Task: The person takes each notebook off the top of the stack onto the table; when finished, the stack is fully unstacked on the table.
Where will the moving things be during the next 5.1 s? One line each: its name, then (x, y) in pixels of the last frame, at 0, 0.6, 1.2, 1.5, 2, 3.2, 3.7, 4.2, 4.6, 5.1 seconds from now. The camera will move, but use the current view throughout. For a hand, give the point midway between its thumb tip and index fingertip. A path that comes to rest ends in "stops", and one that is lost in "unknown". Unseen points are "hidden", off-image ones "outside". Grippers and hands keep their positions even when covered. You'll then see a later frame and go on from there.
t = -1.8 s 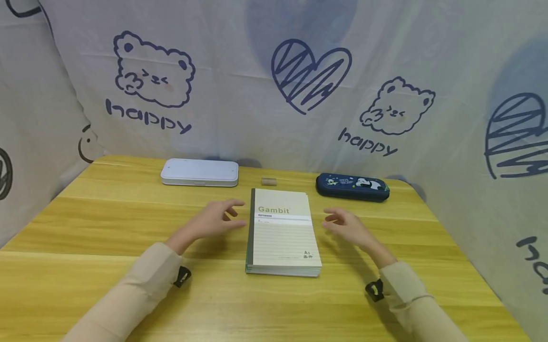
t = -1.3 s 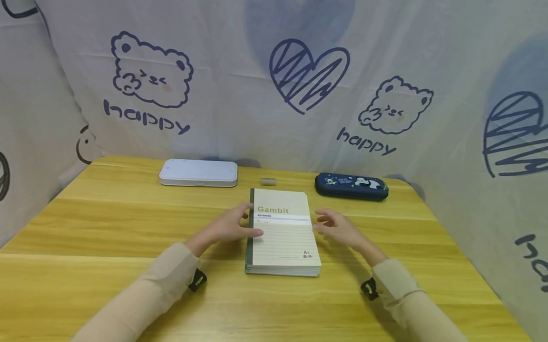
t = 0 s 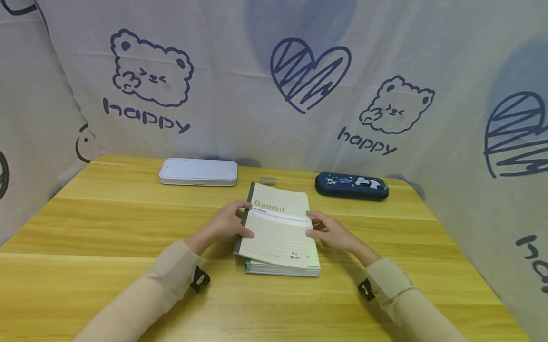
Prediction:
beige notebook with dark spine: (277, 224) (265, 219) (232, 205) (213, 206) (213, 219) (215, 226) (215, 227) (215, 227) (215, 223) (218, 220)
left hand: (253, 218) (244, 212) (211, 201) (195, 203) (197, 214) (200, 227) (195, 229) (188, 229) (186, 223) (190, 215)

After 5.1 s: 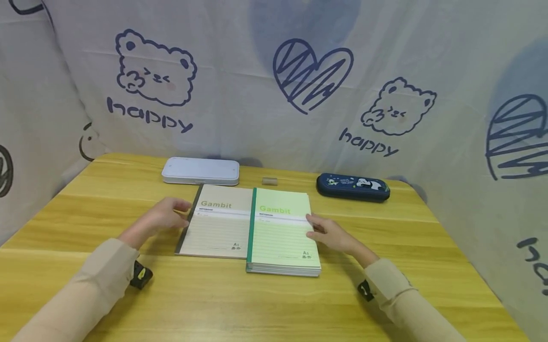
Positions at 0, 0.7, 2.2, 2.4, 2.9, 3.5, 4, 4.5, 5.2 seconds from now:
light green notebook: (283, 226) (283, 226) (283, 227) (282, 226) (273, 225) (262, 222) (257, 218) (240, 211) (194, 203)
left hand: (192, 214) (231, 211) (266, 226) (265, 226) (256, 224) (249, 221) (241, 216) (224, 212) (182, 206)

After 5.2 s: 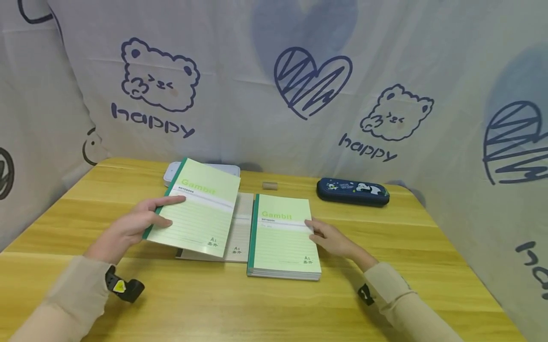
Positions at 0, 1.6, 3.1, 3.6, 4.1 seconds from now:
light green notebook: (196, 206) (152, 216) (152, 222) stops
left hand: (184, 209) (142, 219) (137, 217) (159, 207) (188, 205)

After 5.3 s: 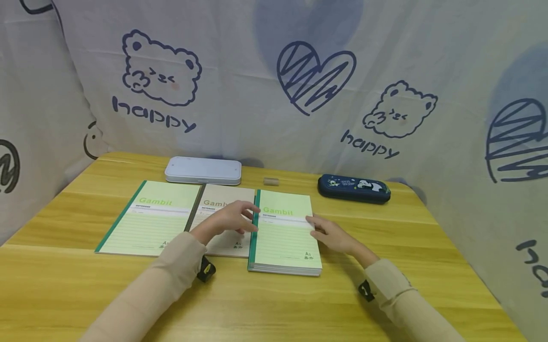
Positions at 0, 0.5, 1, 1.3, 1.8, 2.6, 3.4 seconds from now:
light green notebook: (285, 228) (285, 228) (285, 228) (284, 227) (270, 225) (249, 216) (187, 200)
left hand: (258, 217) (264, 225) (265, 227) (264, 226) (251, 217) (228, 205) (169, 196)

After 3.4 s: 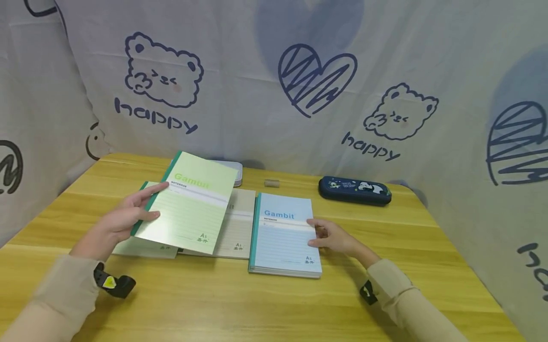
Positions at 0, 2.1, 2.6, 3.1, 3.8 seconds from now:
light green notebook: (188, 201) hidden hidden (84, 210) (83, 210)

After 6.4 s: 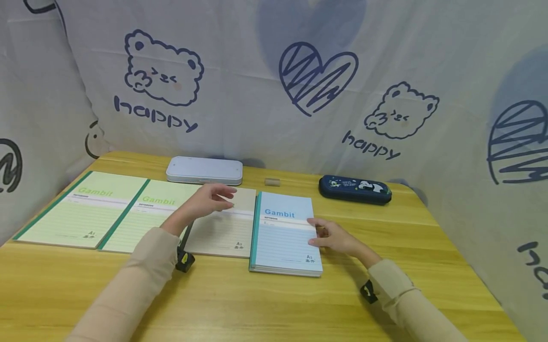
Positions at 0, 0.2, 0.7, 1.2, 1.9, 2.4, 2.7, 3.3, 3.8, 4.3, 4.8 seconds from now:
light blue notebook: (286, 231) (286, 231) (286, 231) (286, 231) (286, 231) (280, 227) (272, 221) (246, 217) (220, 222) (186, 245) (147, 266)
left hand: (235, 197) (244, 201) (259, 211) (265, 219) (269, 223) (261, 216) (254, 207) (229, 194) (208, 193) (180, 211) (148, 225)

